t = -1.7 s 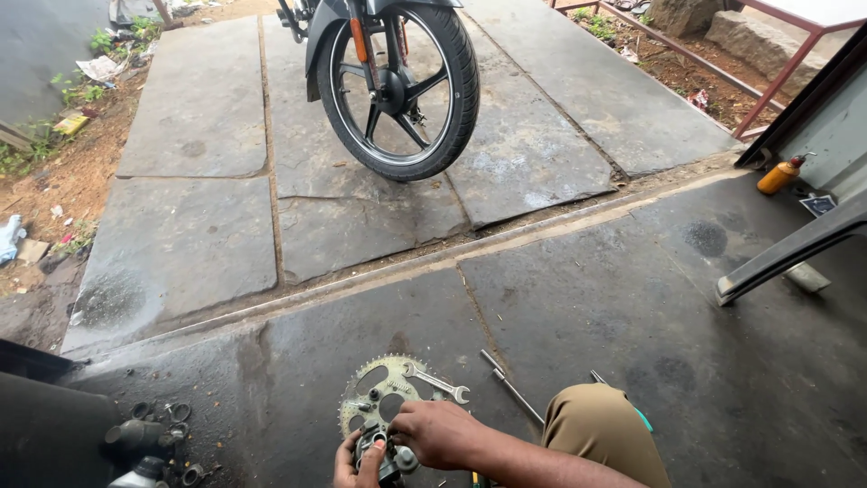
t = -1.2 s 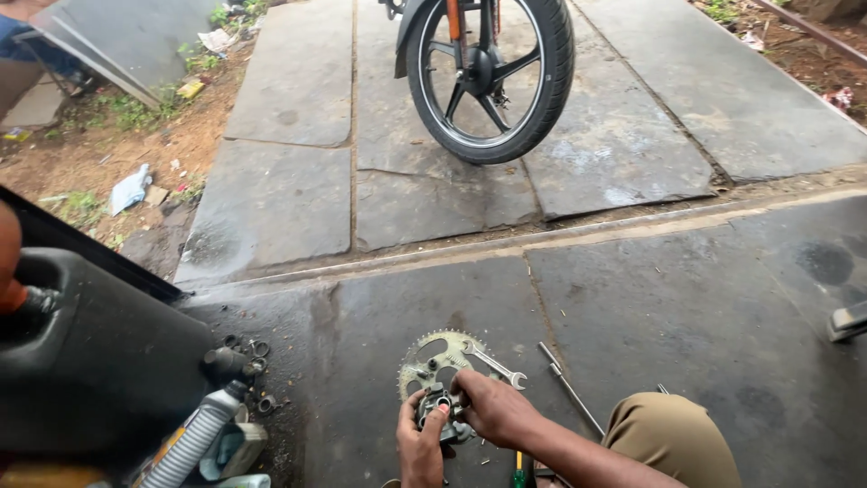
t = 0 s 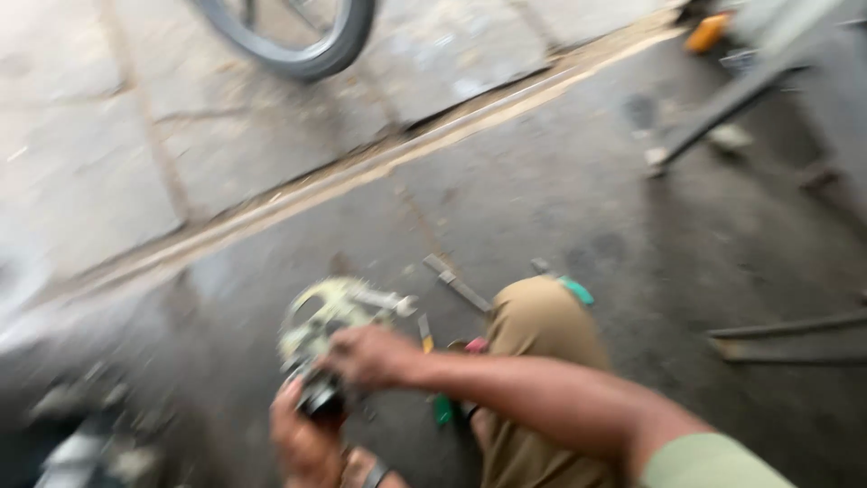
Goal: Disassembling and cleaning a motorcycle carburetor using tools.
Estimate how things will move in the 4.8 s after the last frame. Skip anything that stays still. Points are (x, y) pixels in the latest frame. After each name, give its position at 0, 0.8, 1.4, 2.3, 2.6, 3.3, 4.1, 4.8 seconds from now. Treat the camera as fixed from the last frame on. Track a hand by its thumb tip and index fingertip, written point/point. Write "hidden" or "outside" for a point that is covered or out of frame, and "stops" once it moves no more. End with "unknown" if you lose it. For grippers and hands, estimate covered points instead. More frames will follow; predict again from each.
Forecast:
grey metal carburetor body: (320, 393) (318, 389) (316, 389) (310, 389) (310, 391) (293, 394) (286, 397) (289, 390)
small metal screw: hidden hidden hidden (326, 358) (339, 342) (356, 300) hidden hidden
left hand: (293, 384)/(305, 367) (295, 388)/(310, 369) (296, 391)/(302, 366) (286, 394)/(294, 369) (287, 394)/(294, 371) (267, 399)/(278, 377) (256, 403)/(275, 382) (261, 395)/(279, 378)
right hand: (321, 360)/(341, 359) (330, 371)/(334, 358) (331, 370)/(333, 359) (338, 360)/(333, 351) (339, 348)/(325, 343) (359, 300)/(347, 294) (347, 319)/(342, 314) (356, 328)/(352, 326)

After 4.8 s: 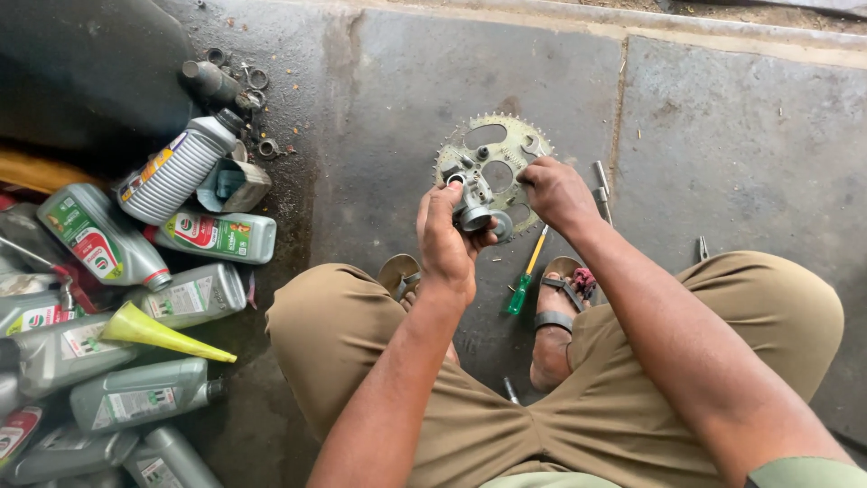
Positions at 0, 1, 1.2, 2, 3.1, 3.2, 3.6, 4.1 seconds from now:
grey metal carburetor body: (469, 199) (483, 198) (495, 208) (533, 202) (521, 201) (518, 201) stops
left hand: (449, 186)/(461, 181) (463, 186)/(473, 174) (495, 199)/(494, 175) (539, 233)/(535, 171) (535, 230)/(522, 169) (533, 229)/(520, 169) (528, 229)/(516, 169) (527, 225)/(514, 169)
right hand: (524, 182)/(519, 177) (524, 189)/(520, 176) (551, 193)/(543, 186) (552, 197)/(550, 208) (546, 196)/(549, 207) (544, 195)/(547, 207) (539, 196)/(542, 207) (538, 196)/(530, 202)

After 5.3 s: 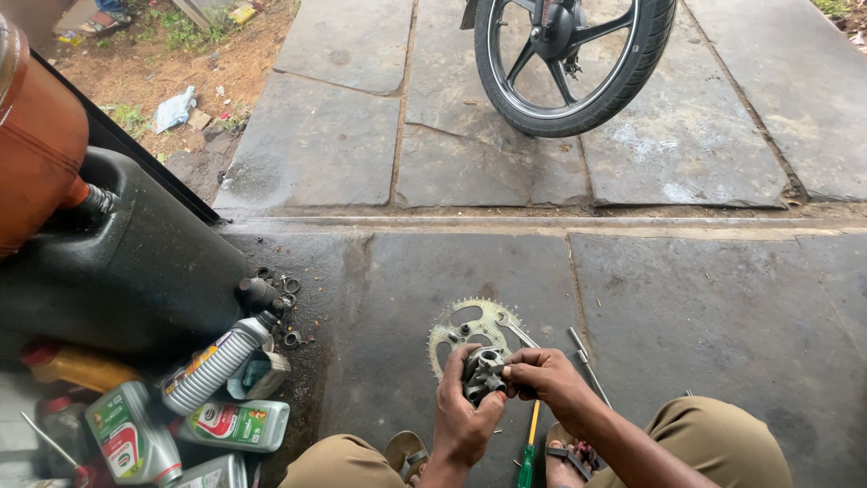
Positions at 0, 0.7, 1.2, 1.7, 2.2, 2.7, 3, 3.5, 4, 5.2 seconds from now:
left hand: (495, 395)/(483, 349) (478, 384)/(477, 346) (494, 392)/(484, 345) (502, 395)/(490, 347) (503, 400)/(491, 350) (499, 404)/(483, 352) (495, 400)/(483, 352) (491, 388)/(477, 341) (501, 392)/(486, 342) (499, 403)/(487, 348)

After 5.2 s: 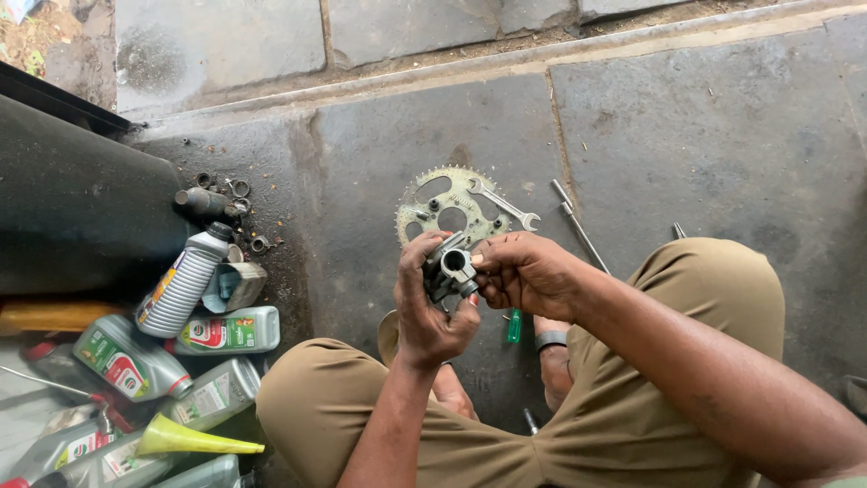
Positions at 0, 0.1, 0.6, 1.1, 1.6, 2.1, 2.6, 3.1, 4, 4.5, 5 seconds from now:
grey metal carburetor body: (451, 270) (452, 270) (448, 266) (437, 255) (442, 259) (438, 258) (437, 258) (444, 269) (438, 259) stops
left hand: (464, 297)/(439, 240) (465, 297)/(440, 242) (459, 297)/(445, 245) (449, 282)/(426, 233) (458, 283)/(435, 235) (446, 284)/(433, 235) (452, 284)/(429, 232) (463, 297)/(434, 241) (452, 283)/(428, 232) (457, 290)/(439, 237) (450, 278)/(436, 237)
right hand: (479, 256)/(481, 265) (480, 257)/(483, 265) (473, 265)/(477, 259) (465, 249)/(466, 253) (470, 251)/(474, 247) (464, 265)/(467, 247) (476, 250)/(484, 264) (477, 254)/(486, 266) (471, 247)/(470, 255) (472, 258)/(476, 254) (467, 240)/(473, 251)

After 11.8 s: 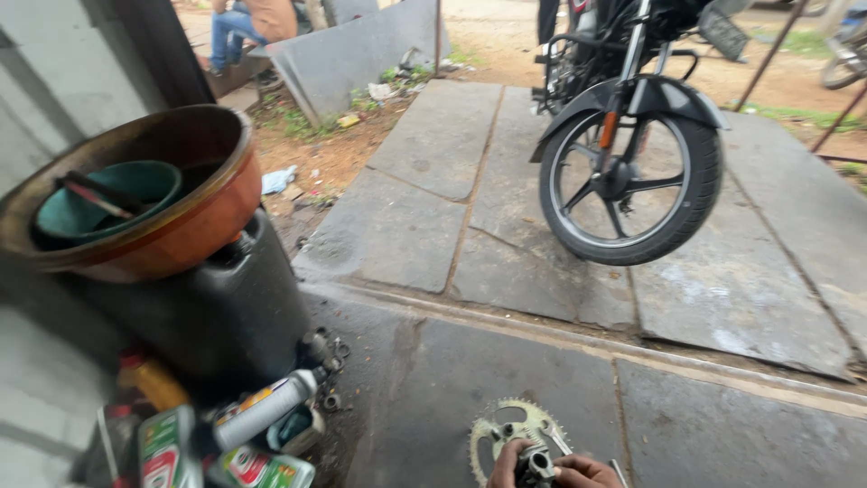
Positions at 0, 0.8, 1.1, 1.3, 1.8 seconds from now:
left hand: (537, 463)/(531, 446) outside/(524, 450) outside/(524, 447) stops

